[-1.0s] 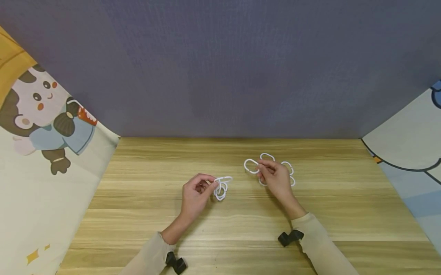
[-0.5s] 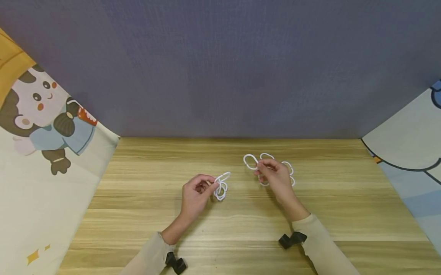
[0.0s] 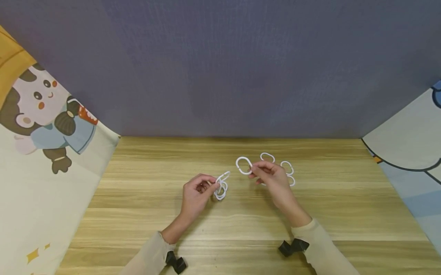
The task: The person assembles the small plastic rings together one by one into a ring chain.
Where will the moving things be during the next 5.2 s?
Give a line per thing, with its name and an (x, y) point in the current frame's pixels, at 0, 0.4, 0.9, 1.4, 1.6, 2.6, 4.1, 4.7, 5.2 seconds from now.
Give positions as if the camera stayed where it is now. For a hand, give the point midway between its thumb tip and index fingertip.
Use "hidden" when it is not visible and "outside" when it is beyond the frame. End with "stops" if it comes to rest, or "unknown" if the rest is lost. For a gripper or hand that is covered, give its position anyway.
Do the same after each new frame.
white plastic ring chain: (221, 187) (221, 189) (222, 190) (222, 190) (222, 190) (227, 193) (227, 195) stops
white plastic ring: (244, 166) (235, 173) (231, 176) (237, 176) (239, 178) (240, 185) (230, 185) (227, 181) (225, 184)
right hand: (253, 170) (245, 177) (240, 181) (246, 177) (248, 176) (248, 177) (251, 174) (269, 161) (269, 173)

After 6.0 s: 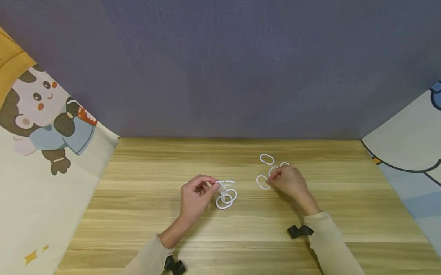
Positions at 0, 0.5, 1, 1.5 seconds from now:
white plastic ring: (263, 183) (264, 172) (260, 161) (249, 167)
right hand: (272, 183) (272, 173) (267, 161) (257, 167)

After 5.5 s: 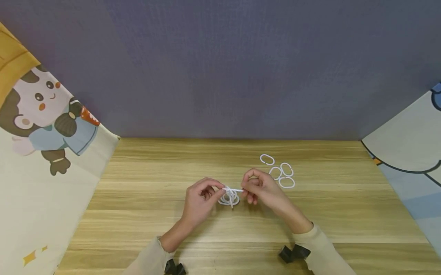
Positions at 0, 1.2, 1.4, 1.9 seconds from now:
white plastic ring chain: (230, 196) (236, 188) (235, 191) (231, 197)
white plastic ring: (234, 189) (238, 179) (236, 183) (233, 188)
left hand: (226, 192) (231, 181) (229, 185) (225, 191)
right hand: (244, 186) (284, 164) (290, 168) (299, 182)

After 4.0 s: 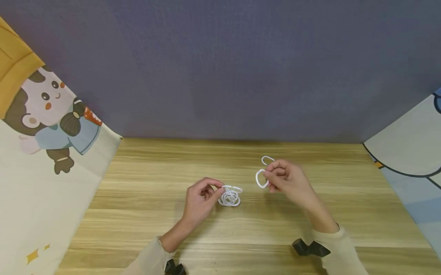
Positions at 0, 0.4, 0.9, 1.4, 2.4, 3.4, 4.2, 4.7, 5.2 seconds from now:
white plastic ring chain: (230, 196) (227, 204) (229, 203) (229, 204) (227, 206) (229, 206) (230, 208) (230, 207) (230, 204)
white plastic ring: (233, 189) (230, 196) (232, 196) (232, 198) (229, 197) hidden hidden hidden hidden
white plastic ring: (263, 179) (247, 192) (240, 199) (239, 203) (241, 194) (243, 190) (233, 196) (232, 195) (231, 192)
left hand: (225, 190) (223, 196) (225, 197) (227, 197) (222, 198) (225, 199) (227, 199) (224, 197) (224, 194)
right hand: (268, 176) (254, 188) (247, 192) (245, 195) (248, 189) (253, 187) (244, 198) (252, 192) (266, 176)

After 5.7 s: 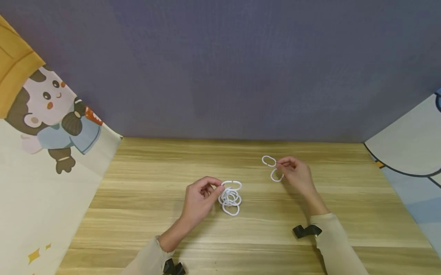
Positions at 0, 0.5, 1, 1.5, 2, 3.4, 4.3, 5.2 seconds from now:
white plastic ring: (277, 175) (277, 175) (279, 177) (278, 173) (280, 168) (252, 166) (242, 176) (248, 182)
right hand: (280, 166) (283, 169) (284, 171) (285, 168) (286, 161) (261, 173) (250, 184) (254, 178)

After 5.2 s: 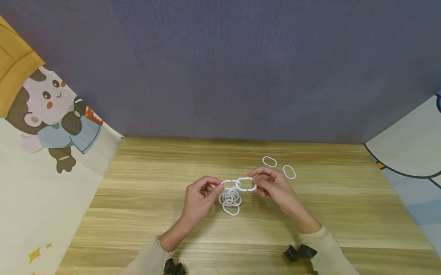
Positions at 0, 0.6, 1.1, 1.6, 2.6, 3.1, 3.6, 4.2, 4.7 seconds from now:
white plastic ring: (246, 184) (247, 182) (245, 183) (240, 190) (234, 182) (233, 181) (233, 181) (234, 181) (236, 178)
white plastic ring: (289, 172) (289, 172) (289, 172) (289, 172) (289, 172) (289, 172) (289, 172) (289, 172) (288, 161)
left hand: (224, 187) (228, 188) (231, 190) (233, 193) (226, 185) (226, 186) (226, 185) stops
right hand: (254, 180) (255, 175) (254, 177) (248, 183) (263, 168) (278, 161) (286, 161) (289, 170) (288, 168)

